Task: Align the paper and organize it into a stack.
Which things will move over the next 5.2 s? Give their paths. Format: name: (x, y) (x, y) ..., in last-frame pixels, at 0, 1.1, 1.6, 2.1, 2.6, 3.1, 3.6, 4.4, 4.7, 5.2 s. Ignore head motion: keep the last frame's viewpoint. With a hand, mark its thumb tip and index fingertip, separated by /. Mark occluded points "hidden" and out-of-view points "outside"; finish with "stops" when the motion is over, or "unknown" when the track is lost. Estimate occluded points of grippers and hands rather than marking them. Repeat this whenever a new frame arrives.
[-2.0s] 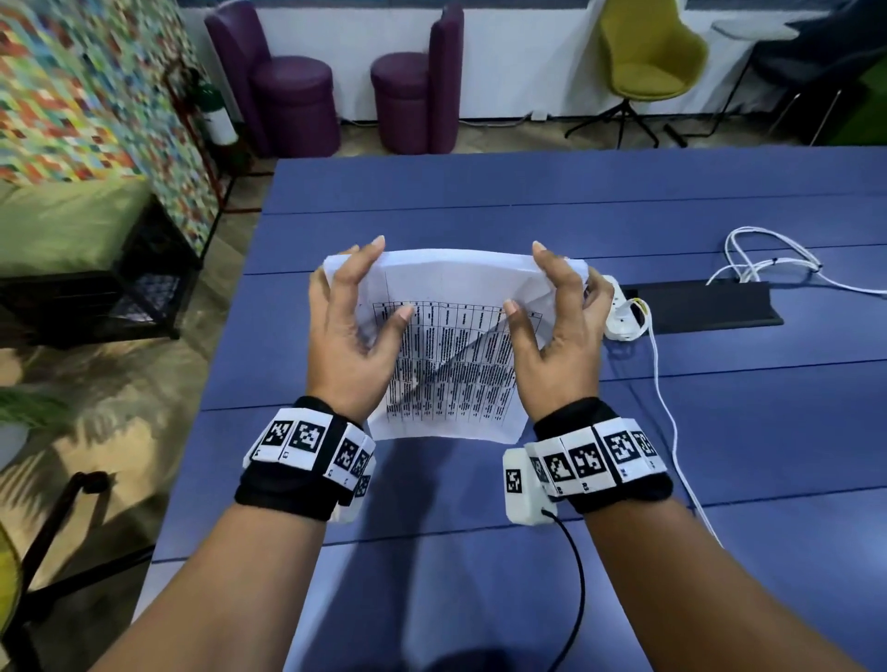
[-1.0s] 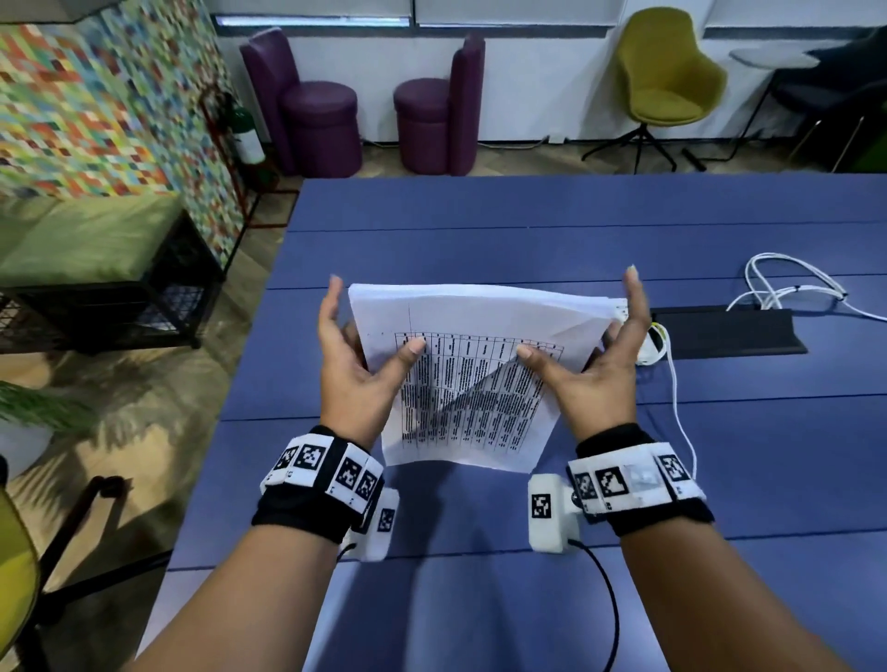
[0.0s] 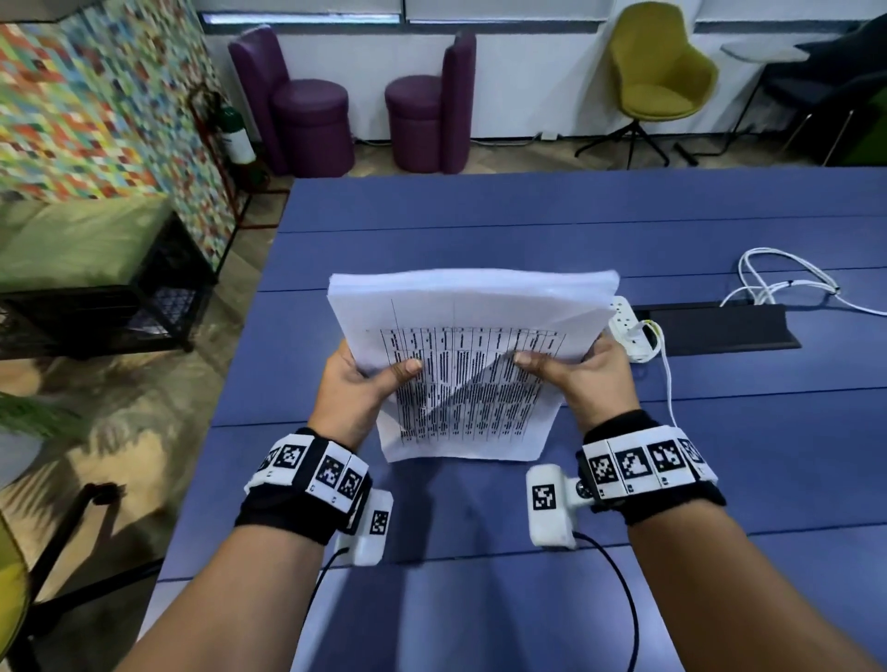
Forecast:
stack of printed white paper: (468, 367) (468, 354) (472, 373) (475, 375) (471, 375) (473, 364) (396, 357) (451, 406) (463, 421) (455, 429)
left hand: (413, 369)/(399, 336) (420, 378)/(393, 349) (423, 311)/(389, 293) (404, 277)/(390, 299) (425, 376)/(418, 354) (425, 392)/(423, 374) (370, 398)/(368, 395) (356, 421)/(341, 392) (385, 451)/(373, 410) (374, 436)/(369, 404)
right hand: (522, 364)/(543, 333) (509, 367)/(535, 346) (557, 344)/(564, 274) (553, 341)/(561, 296) (507, 363)/(535, 359) (497, 377)/(528, 385) (526, 415)/(527, 395) (542, 421)/(555, 409) (545, 445)/(548, 415) (541, 445)/(542, 415)

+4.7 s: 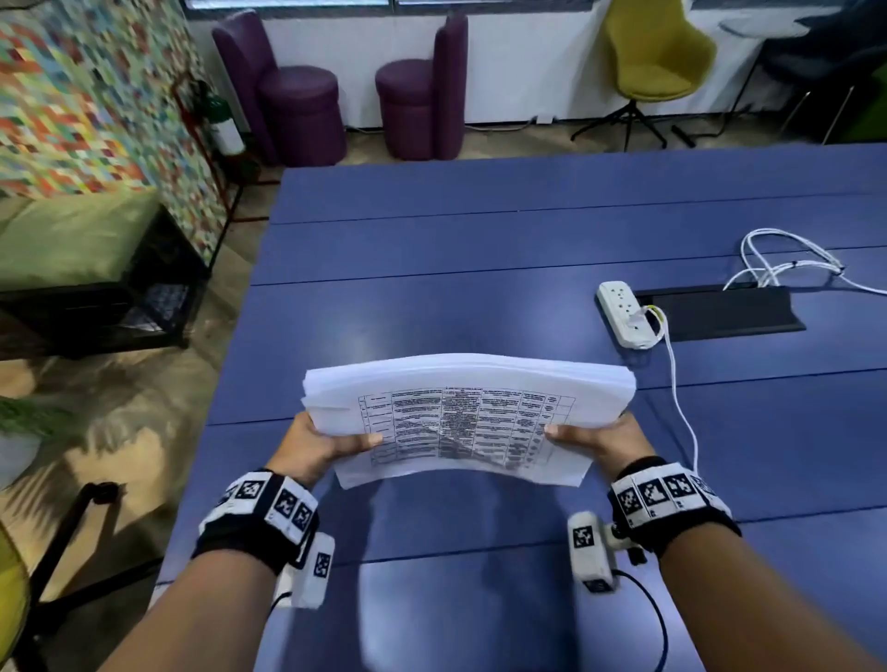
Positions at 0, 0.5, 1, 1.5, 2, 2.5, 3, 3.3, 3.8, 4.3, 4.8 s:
stack of printed white paper: (464, 414) (456, 422) (459, 419) (461, 412) (452, 417) (448, 420) (451, 426) (448, 433) (454, 431) (448, 426) (397, 365)
left hand: (384, 447)/(371, 404) (372, 432)/(367, 399) (386, 438)/(377, 402) (378, 440)/(372, 405) (378, 430)/(366, 401) (377, 439)/(366, 412) (377, 430)/(352, 399) (331, 376)/(322, 392) (319, 376)/(315, 408) (349, 421)/(339, 400) (350, 380)/(347, 384)
right hand: (550, 437)/(551, 405) (545, 437)/(544, 405) (543, 438)/(540, 401) (543, 436)/(543, 403) (549, 389)/(544, 363) (401, 393)/(399, 366) (488, 413)/(450, 353) (478, 426)/(432, 368) (507, 402)/(529, 390) (401, 400)/(379, 382) (459, 330)/(475, 304)

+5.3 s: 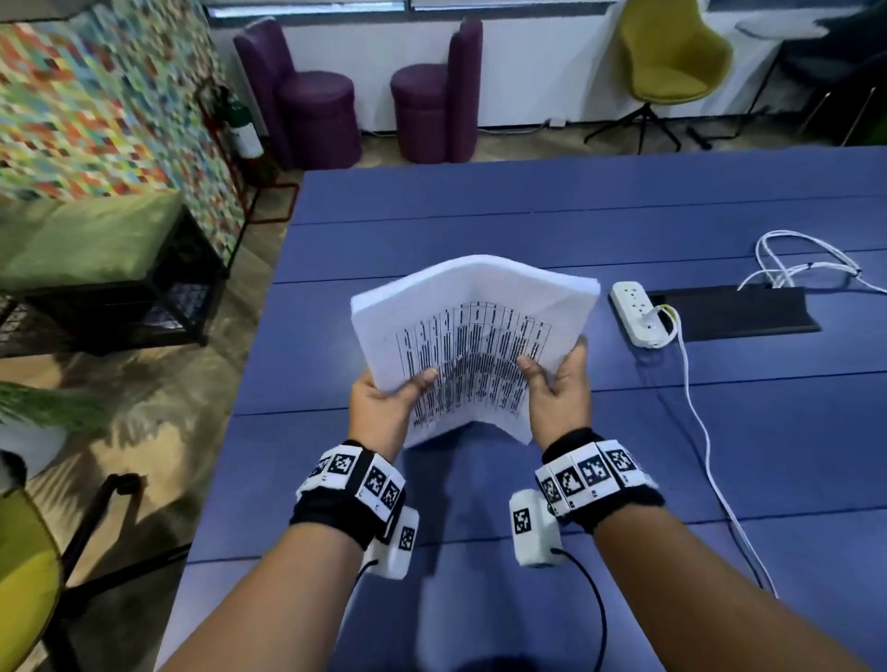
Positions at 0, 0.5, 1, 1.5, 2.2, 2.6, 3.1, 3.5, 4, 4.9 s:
stack of printed white paper: (471, 351) (468, 348) (469, 351) (471, 351) (468, 347) (469, 351) (466, 345) (460, 320) (464, 347) (472, 309)
left hand: (431, 371)/(421, 354) (427, 343)/(401, 314) (382, 261)/(380, 296) (423, 296)/(384, 270) (408, 312)/(382, 278) (420, 326)/(396, 292) (410, 320)/(388, 300) (402, 291)/(365, 274) (421, 374)/(411, 354) (417, 358)/(408, 339)
right hand: (524, 357)/(553, 325) (543, 330)/(578, 286) (558, 332)/(560, 261) (549, 314)/(615, 249) (552, 305)/(611, 260) (541, 302)/(563, 285) (514, 303)/(553, 286) (524, 306)/(558, 287) (509, 369)/(530, 327) (513, 359)/(541, 327)

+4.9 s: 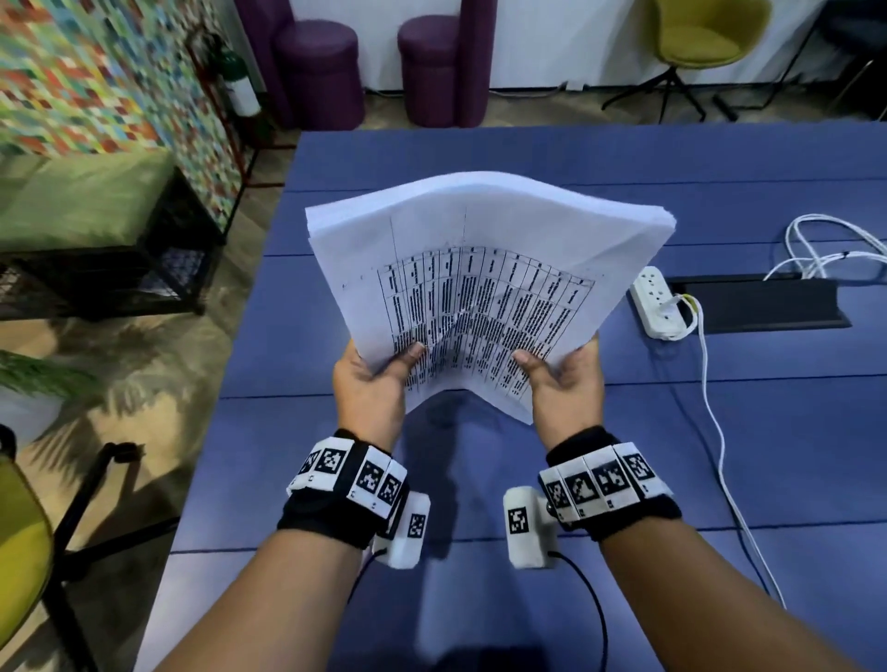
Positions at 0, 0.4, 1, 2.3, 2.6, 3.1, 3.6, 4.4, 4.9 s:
stack of printed white paper: (478, 298) (474, 331) (415, 299) (465, 405) (470, 371) (477, 392) (459, 406) (446, 348) (474, 356)
left hand: (415, 350)/(405, 329) (419, 377)/(410, 363) (388, 367)/(370, 351) (356, 423)/(352, 395) (346, 396)/(340, 373) (353, 419)/(348, 391) (357, 427)/(349, 397) (389, 371)/(377, 357) (407, 400)/(393, 371)
right hand: (521, 355)/(555, 322) (515, 383)/(541, 345) (551, 398)/(545, 377) (547, 434)/(566, 410) (575, 394)/(587, 377) (574, 417)/(587, 391) (569, 390)/(562, 370) (526, 337)/(533, 308) (534, 397)/(548, 369)

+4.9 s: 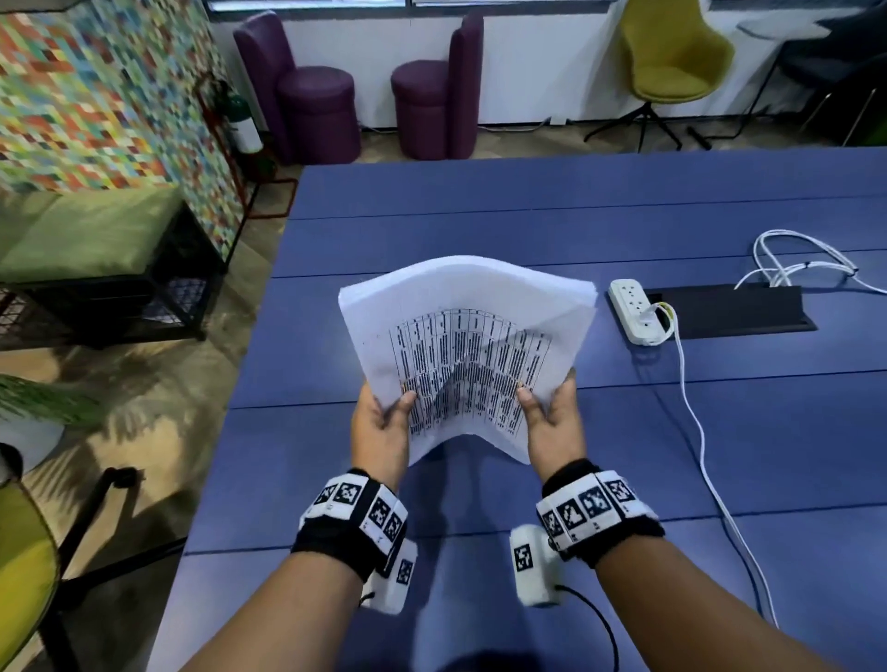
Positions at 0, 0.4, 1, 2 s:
stack of printed white paper: (467, 355) (466, 338) (513, 348) (567, 422)
left hand: (407, 397)/(394, 372) (403, 387)/(389, 367) (464, 365)/(452, 358) (516, 430)/(500, 432)
right hand: (523, 391)/(534, 364) (530, 372)/(552, 339) (575, 355)/(586, 344) (618, 421)/(645, 411)

